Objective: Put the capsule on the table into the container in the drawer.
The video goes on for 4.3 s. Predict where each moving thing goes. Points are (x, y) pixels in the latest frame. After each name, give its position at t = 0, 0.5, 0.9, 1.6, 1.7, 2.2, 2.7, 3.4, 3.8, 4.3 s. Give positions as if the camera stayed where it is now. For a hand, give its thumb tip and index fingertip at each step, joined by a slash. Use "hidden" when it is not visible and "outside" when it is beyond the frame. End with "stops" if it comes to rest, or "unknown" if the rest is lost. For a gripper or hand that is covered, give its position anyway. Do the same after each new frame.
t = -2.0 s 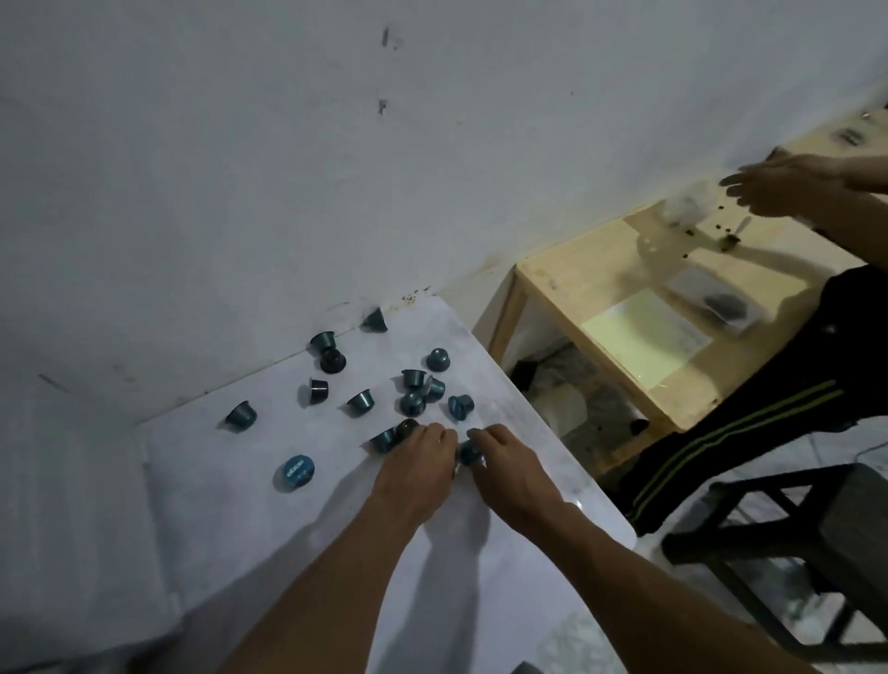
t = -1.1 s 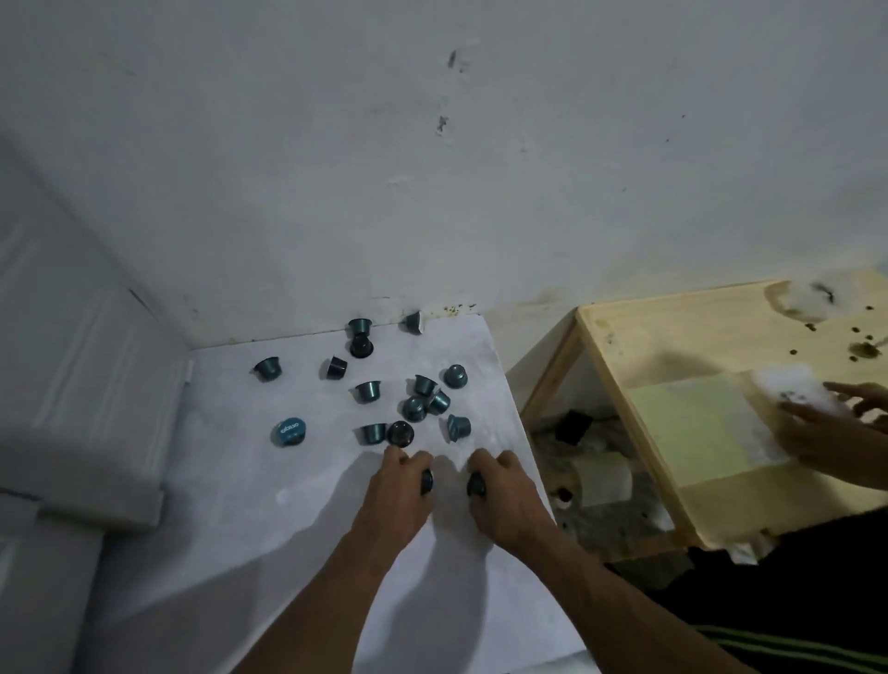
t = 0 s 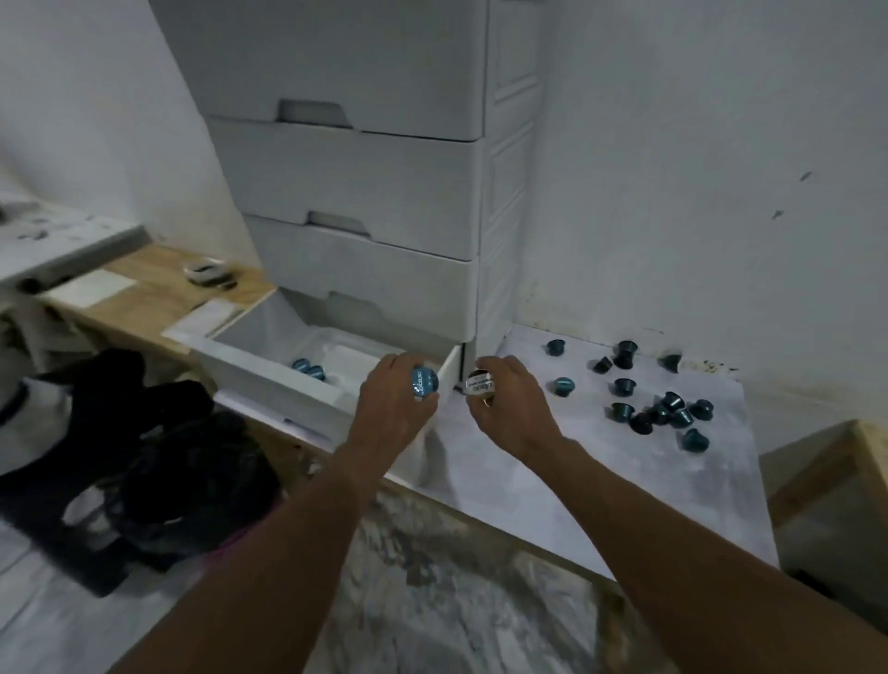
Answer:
teal capsule with blue lid: (425, 381) (335, 348) (324, 320) (328, 343) (327, 345) (335, 355) (337, 364) (335, 373) (335, 374) (329, 379)
capsule with white lid: (480, 384) (379, 344) (362, 331) (354, 361) (356, 361) (354, 369) (357, 373) (346, 382) stops
left hand: (436, 394)/(420, 361) (348, 356)/(335, 331) (331, 325)/(329, 310) (324, 355)/(342, 344) (323, 357)/(342, 346) (332, 366)/(351, 353) (337, 372)/(352, 363) (334, 377)/(347, 372) (332, 377)/(348, 372) (344, 332)/(351, 325)
right hand: (469, 395)/(476, 362) (376, 355)/(380, 334) (360, 341)/(362, 329) (352, 373)/(361, 358) (354, 374)/(364, 359) (351, 380)/(360, 365) (358, 378)/(362, 370) (353, 382)/(356, 380) (352, 384)/(357, 379) (369, 349)/(383, 342)

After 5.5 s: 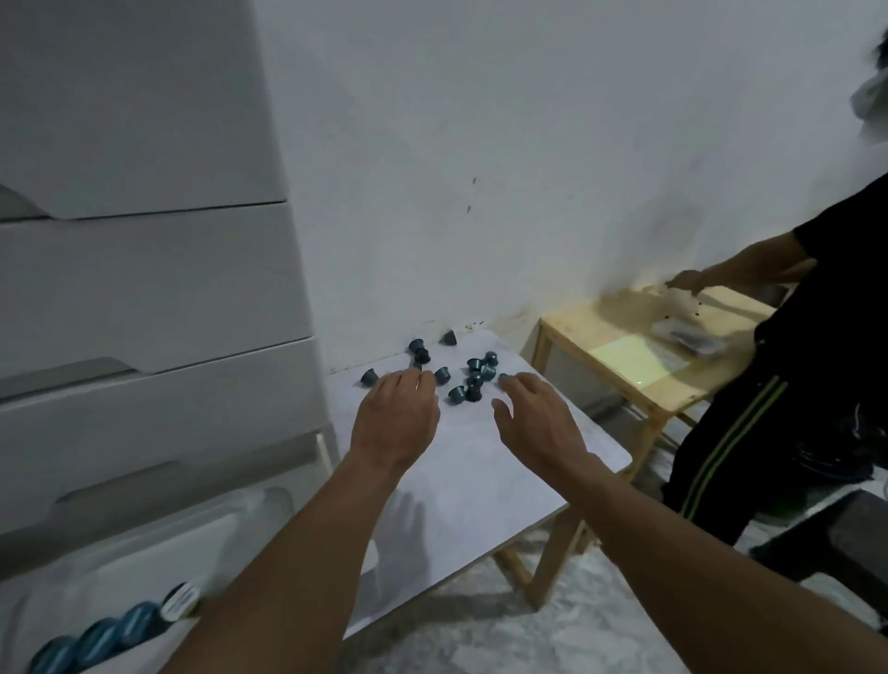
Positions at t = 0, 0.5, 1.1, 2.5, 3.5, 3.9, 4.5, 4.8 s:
teal capsule with blue lid: hidden hidden hidden (408, 392) (383, 441) (191, 564) (164, 565) (192, 552)
teal capsule with blue lid: (457, 395) (457, 395) hidden (437, 386) (428, 426) (285, 508) (238, 519) (241, 533)
left hand: (422, 405)/(422, 397) (447, 392)/(438, 389) (418, 405)/(413, 395) (414, 389)/(397, 376) (413, 452)/(380, 425) (223, 572)/(182, 540) (179, 580)/(176, 542) (199, 573)/(203, 536)
right hand: (497, 399)/(499, 383) (485, 380)/(482, 369) (448, 388)/(445, 381) (438, 381)/(434, 373) (425, 448)/(410, 408) (277, 540)/(271, 497) (231, 544)/(227, 509) (239, 554)/(233, 533)

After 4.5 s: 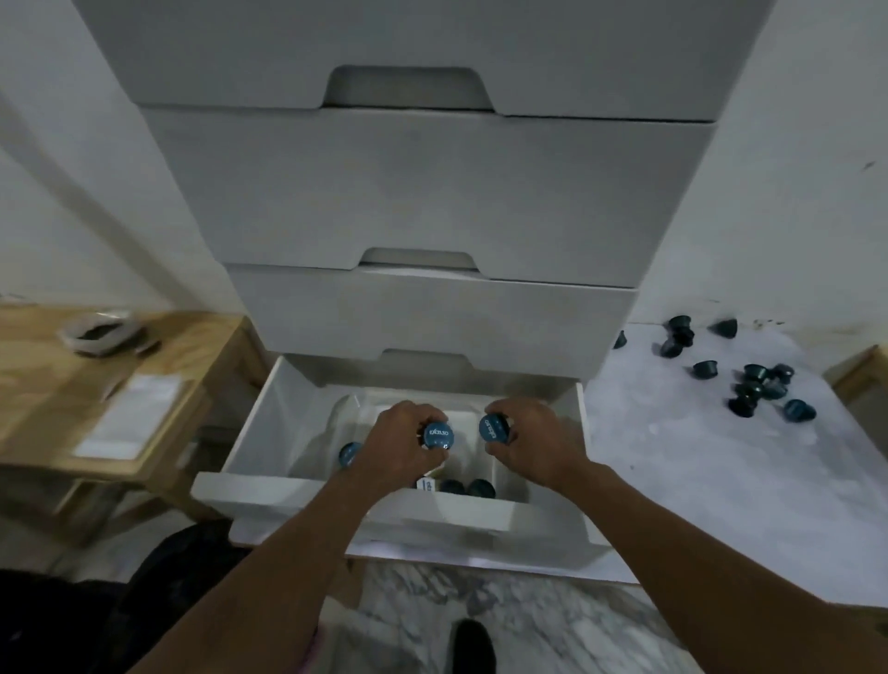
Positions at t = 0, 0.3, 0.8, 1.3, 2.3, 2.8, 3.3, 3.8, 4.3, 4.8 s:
teal capsule with blue lid: (437, 436) (447, 433) (447, 447) (453, 460) stops
teal capsule with blue lid: (494, 428) (484, 438) (482, 444) (481, 458) stops
left hand: (444, 453)/(447, 422) (449, 451)/(456, 423) (448, 469)/(456, 437) (453, 461)/(462, 446) (458, 432)/(458, 409) (589, 461)/(599, 421) (783, 493)/(790, 455) (877, 464)/(864, 430) (782, 421)/(781, 405) (748, 413)/(748, 403)
right hand: (486, 446)/(486, 415) (481, 454)/(477, 433) (474, 451)/(473, 428) (483, 445)/(473, 438) (490, 426)/(492, 411) (653, 489)/(666, 460) outside outside (850, 408)/(843, 390) (801, 397)/(789, 395)

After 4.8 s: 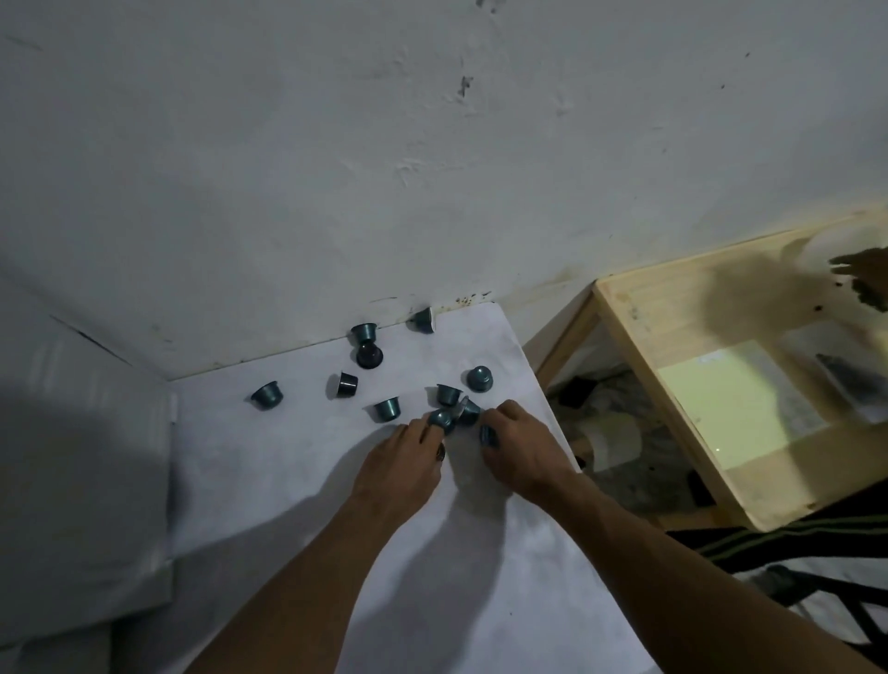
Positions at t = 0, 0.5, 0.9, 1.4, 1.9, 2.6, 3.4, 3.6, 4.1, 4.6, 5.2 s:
dark capsule with blue lid: (438, 450) (429, 472) (387, 532) outside hidden outside outside outside outside outside outside
teal capsule with blue lid: (488, 435) (487, 455) (465, 474) outside outside outside outside outside outside outside outside
left hand: (433, 467)/(432, 452) (435, 485)/(435, 461) (426, 524)/(390, 515) outside unknown
right hand: (485, 430)/(480, 421) (481, 457)/(475, 432) (467, 500)/(455, 457) outside outside outside outside outside outside outside outside

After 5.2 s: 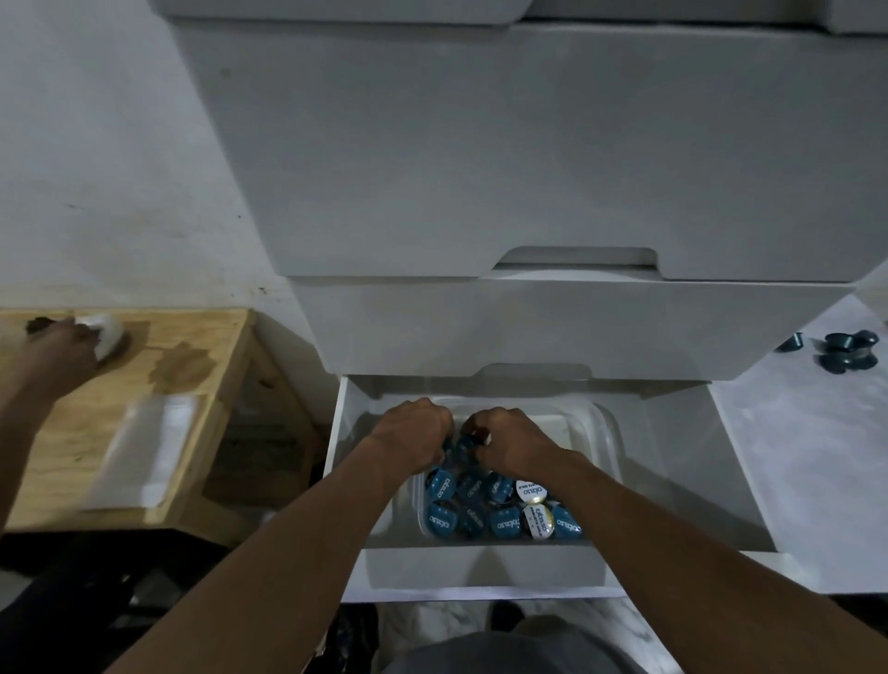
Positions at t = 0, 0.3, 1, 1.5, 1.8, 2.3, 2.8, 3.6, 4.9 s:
teal capsule with white lid: (834, 363) (834, 363) (834, 363) (834, 363) (834, 363) (834, 363) (834, 363) (843, 366) outside
teal capsule with white lid: (862, 360) (862, 360) (862, 360) (862, 360) (862, 360) (862, 360) (862, 360) (877, 365) outside
left hand: (444, 448)/(447, 426) (440, 448)/(447, 427) (562, 423)/(561, 387) (870, 446)/(887, 395) outside outside (859, 352)/(863, 338) (860, 362)/(850, 348) outside
right hand: (477, 447)/(463, 428) (477, 450)/(464, 431) (624, 428)/(637, 413) outside outside outside outside (882, 358)/(882, 361) outside

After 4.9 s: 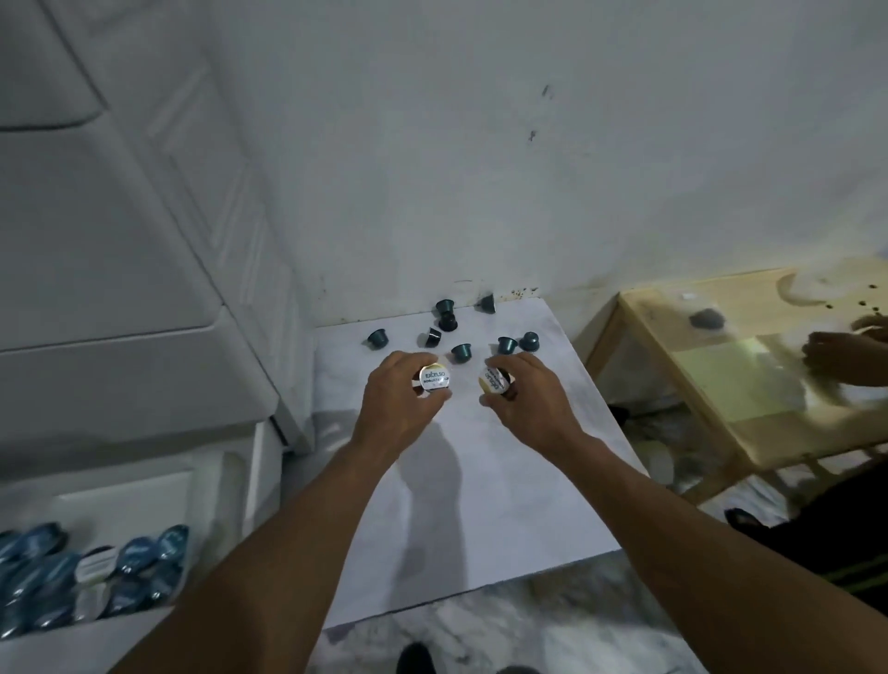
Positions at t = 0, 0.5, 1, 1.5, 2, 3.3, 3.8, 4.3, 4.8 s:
teal capsule with white lid: (433, 377) (288, 496) (4, 576) outside (42, 521) (61, 532) stops
teal capsule with white lid: (497, 379) (364, 458) (130, 519) (52, 534) (119, 505) (106, 522) stops
left hand: (449, 392)/(438, 361) (313, 514)/(295, 480) (27, 596)/(7, 550) outside (46, 538)/(66, 494) (67, 539)/(87, 513) (41, 518)/(62, 487) (11, 579)/(39, 527) (315, 532)/(325, 489)
right hand: (481, 398)/(489, 362) (346, 494)/(347, 443) (100, 562)/(110, 508) (26, 562)/(33, 511) (96, 530)/(113, 491) (96, 523)/(107, 503) (91, 503)/(117, 470) (145, 598)/(194, 549) (413, 571)/(446, 533)

